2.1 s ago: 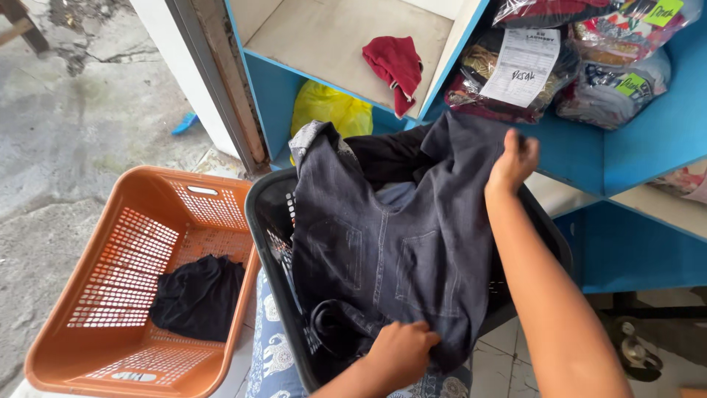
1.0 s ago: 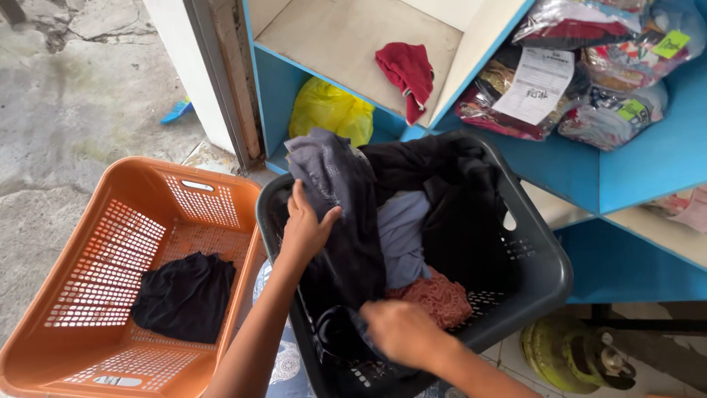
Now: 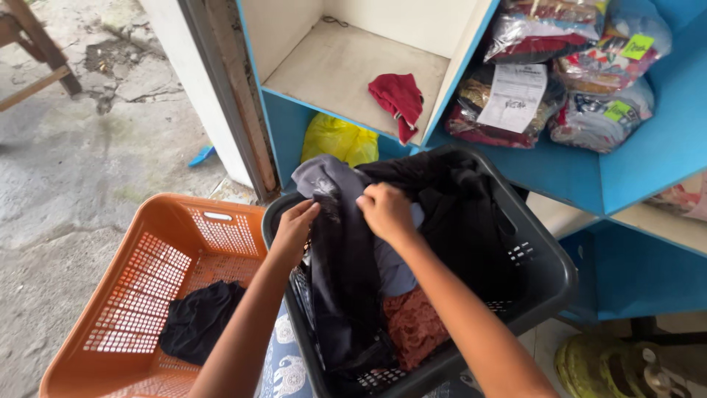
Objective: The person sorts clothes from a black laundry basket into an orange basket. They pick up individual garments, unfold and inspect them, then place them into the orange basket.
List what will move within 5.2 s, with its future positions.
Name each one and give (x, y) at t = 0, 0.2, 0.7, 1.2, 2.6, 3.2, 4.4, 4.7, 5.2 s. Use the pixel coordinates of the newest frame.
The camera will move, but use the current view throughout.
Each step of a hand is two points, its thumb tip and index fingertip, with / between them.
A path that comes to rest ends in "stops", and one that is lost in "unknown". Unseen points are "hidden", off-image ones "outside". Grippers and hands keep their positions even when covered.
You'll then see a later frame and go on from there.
dark grey distressed denim shorts: (340, 254) (343, 251) (338, 202) (381, 219) (401, 231) (372, 256) (465, 270) (428, 224) (216, 283)
left hand: (323, 192)/(335, 191) (326, 192)/(334, 193) (319, 157)/(329, 144) (354, 147)/(342, 129) (342, 290)/(334, 275) (348, 307)/(310, 271) (399, 297)/(398, 262) (349, 342)/(344, 305) (197, 341)/(147, 340)
right hand: (347, 189)/(356, 186) (356, 190)/(365, 189) (388, 174)/(371, 170) (456, 181)/(444, 155) (365, 304)/(380, 277) (422, 182)/(439, 176) (462, 262)/(454, 251) (439, 240)/(439, 217) (266, 274)/(277, 245)

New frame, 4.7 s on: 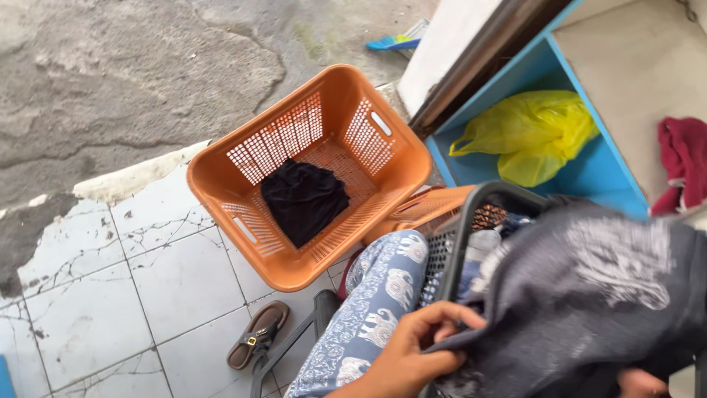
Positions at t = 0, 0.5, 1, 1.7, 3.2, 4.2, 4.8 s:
dark grey distressed denim shorts: (585, 304) (337, 180) (319, 196) stops
light blue garment: (517, 308) (517, 308) (517, 308) (517, 301) outside (624, 316) (660, 361)
left hand: (461, 363)/(478, 327) (306, 222)/(274, 191) (428, 284)/(428, 248) (477, 299)/(473, 271) (535, 263)/(552, 254) (668, 299)/(680, 219) (502, 276)/(515, 276)
right hand: (588, 330)/(602, 306) (392, 214)/(414, 193) (490, 293)/(523, 277) (458, 327)/(497, 310) outside (529, 318)/(547, 293) outside

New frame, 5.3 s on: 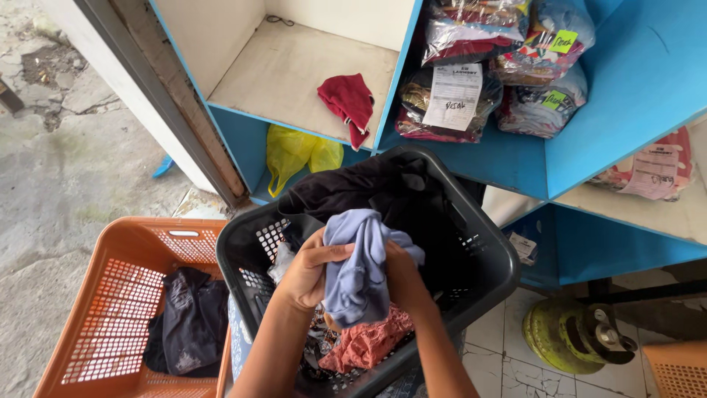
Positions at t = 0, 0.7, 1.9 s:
light blue garment: (360, 265) (380, 267) (358, 272)
left hand: (352, 247)/(363, 225) (353, 262)/(349, 257) (349, 267)/(326, 240)
right hand: (375, 261)/(367, 248) (382, 242)/(387, 216) (403, 229)/(397, 230)

